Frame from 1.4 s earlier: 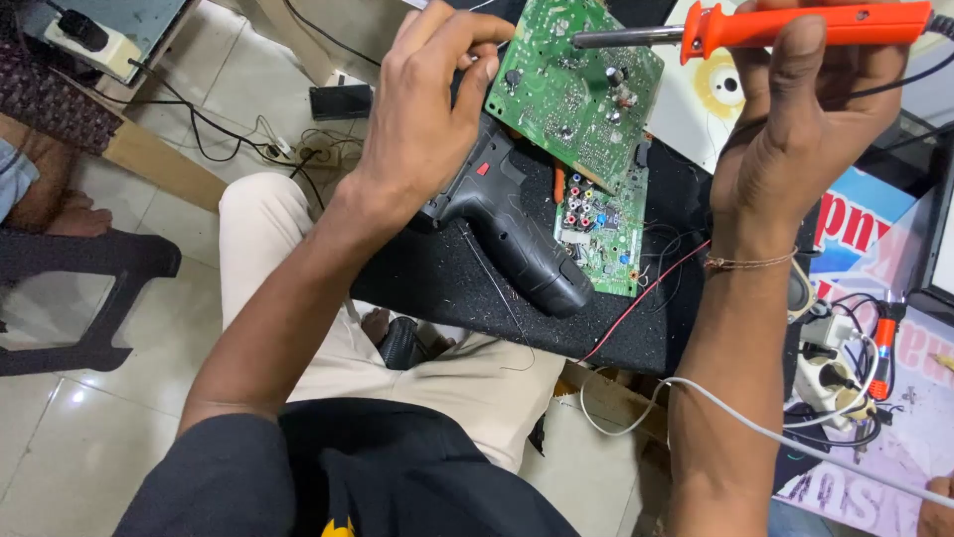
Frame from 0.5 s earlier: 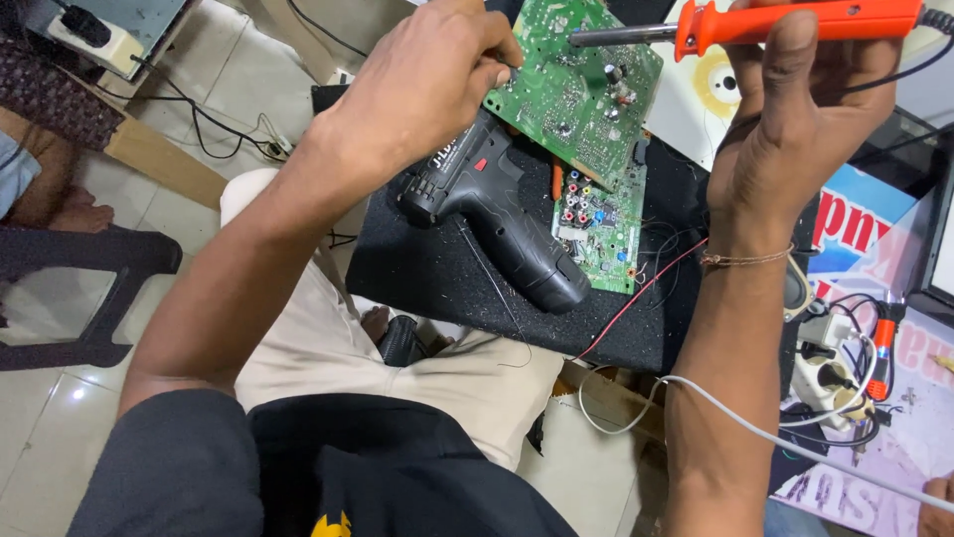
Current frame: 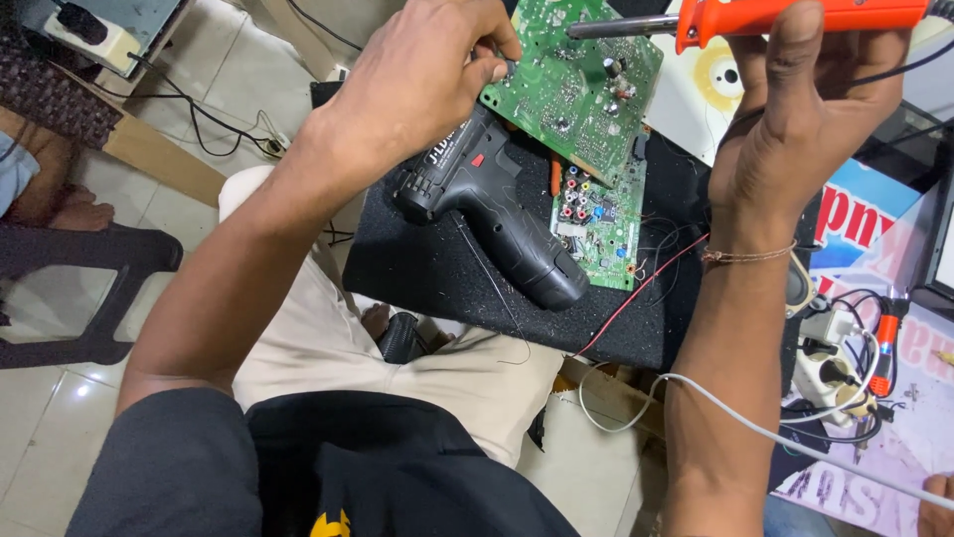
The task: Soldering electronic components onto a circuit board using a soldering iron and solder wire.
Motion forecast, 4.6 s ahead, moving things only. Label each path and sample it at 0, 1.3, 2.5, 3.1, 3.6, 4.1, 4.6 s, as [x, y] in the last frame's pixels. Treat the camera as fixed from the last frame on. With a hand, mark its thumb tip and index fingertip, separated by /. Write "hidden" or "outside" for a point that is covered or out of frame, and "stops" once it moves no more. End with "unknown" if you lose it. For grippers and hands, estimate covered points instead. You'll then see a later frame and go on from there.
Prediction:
orange soldering iron: [745, 16] [743, 14] [697, 39] [705, 29] [678, 39] [657, 48] [653, 49]
left hand: [492, 64]/[502, 60] [510, 60]/[495, 76] [514, 68]/[515, 58] [508, 68]/[511, 61] [499, 71]/[510, 61] stops
right hand: [802, 16]/outside [804, 13]/outside [787, 20]/[826, 4] [759, 27]/[802, 6] [726, 41]/[767, 12] [689, 44]/[719, 23] [687, 48]/[720, 13]

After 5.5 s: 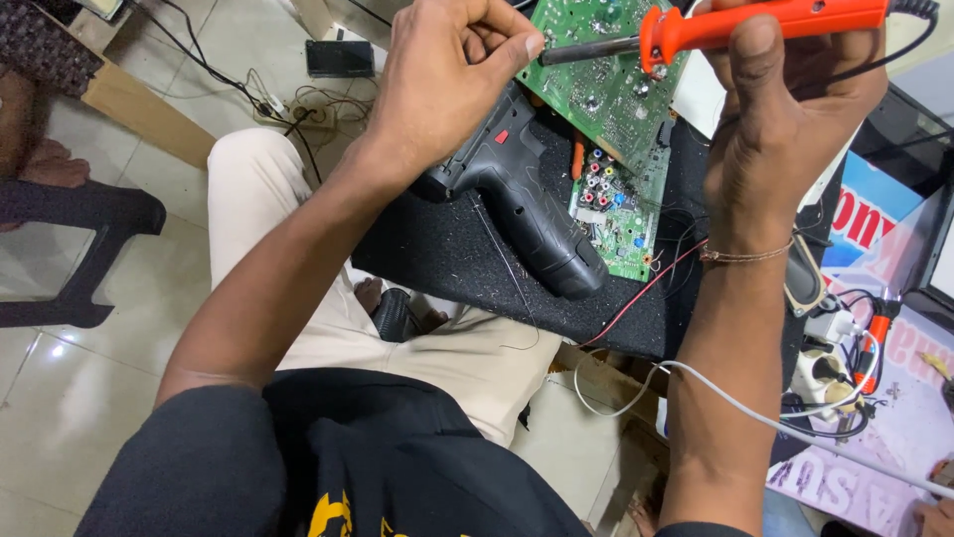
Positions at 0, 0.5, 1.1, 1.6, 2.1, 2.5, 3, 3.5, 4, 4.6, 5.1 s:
orange soldering iron: [711, 28] [725, 23] [739, 19] [740, 17] [775, 13] [720, 39] [688, 37] [659, 51] [650, 52] [631, 62] [622, 67]
small capacitor: [544, 42] [539, 41] hidden hidden hidden [555, 35] [604, 82] [604, 82] [596, 87] [584, 100] [580, 106]
left hand: [535, 37]/[533, 49] [533, 37]/[525, 56] [526, 48]/[520, 45] [527, 53]/[520, 52] [538, 37]/[529, 46] [547, 37]/[539, 51] [597, 78]/[586, 81] [595, 84]/[580, 92] [584, 86]/[573, 90] [574, 98]/[565, 104] [572, 108]/[565, 111]
right hand: [754, 30]/[800, 1] [777, 26]/outside [794, 19]/outside [796, 19]/outside [833, 11]/[888, 5] [697, 28]/[713, 40] [622, 72]/[653, 54] [609, 82]/[629, 61] [601, 84]/[622, 71] [602, 115]/[609, 86] [609, 127]/[602, 97]

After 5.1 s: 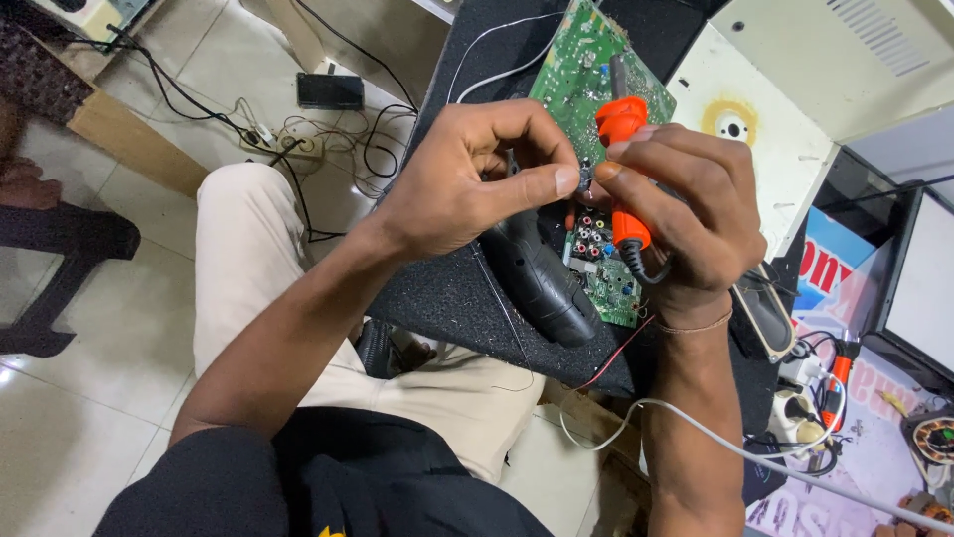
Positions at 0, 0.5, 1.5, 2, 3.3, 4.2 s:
orange soldering iron: [625, 149] [612, 150] [655, 164] [633, 146] [629, 137] [637, 136]
small capacitor: [586, 179] [580, 186] [616, 175] [601, 164] [589, 150] [589, 154]
left hand: [579, 180]/[571, 180] [576, 193]/[570, 189] [592, 198]/[596, 189] [580, 191]/[585, 186] [561, 168]/[568, 146] [561, 178]/[574, 154]
right hand: [614, 201]/[605, 172] [606, 204]/[597, 174] [627, 169]/[630, 175] [599, 160]/[620, 143] [605, 136]/[608, 133] [615, 129]/[615, 129]

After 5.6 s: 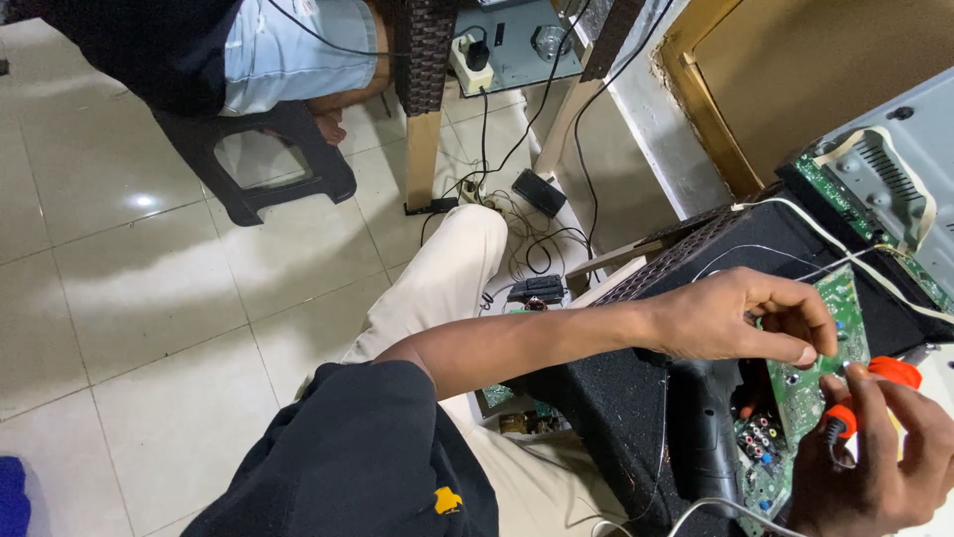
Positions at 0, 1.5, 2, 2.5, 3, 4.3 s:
orange soldering iron: [881, 383] [903, 357] [888, 390] [883, 393] outside hidden
small capacitor: [842, 368] [852, 351] [840, 381] [843, 379] hidden [803, 330]
left hand: [811, 357]/[829, 352] [846, 359]/[866, 341] [836, 382]/[862, 376] [835, 379]/[862, 369] [818, 327]/[831, 330] [799, 323]/[794, 325]
right hand: [846, 364]/[862, 365] [867, 363]/[861, 352] [851, 388]/[851, 386] [848, 388]/[848, 391] outside unknown

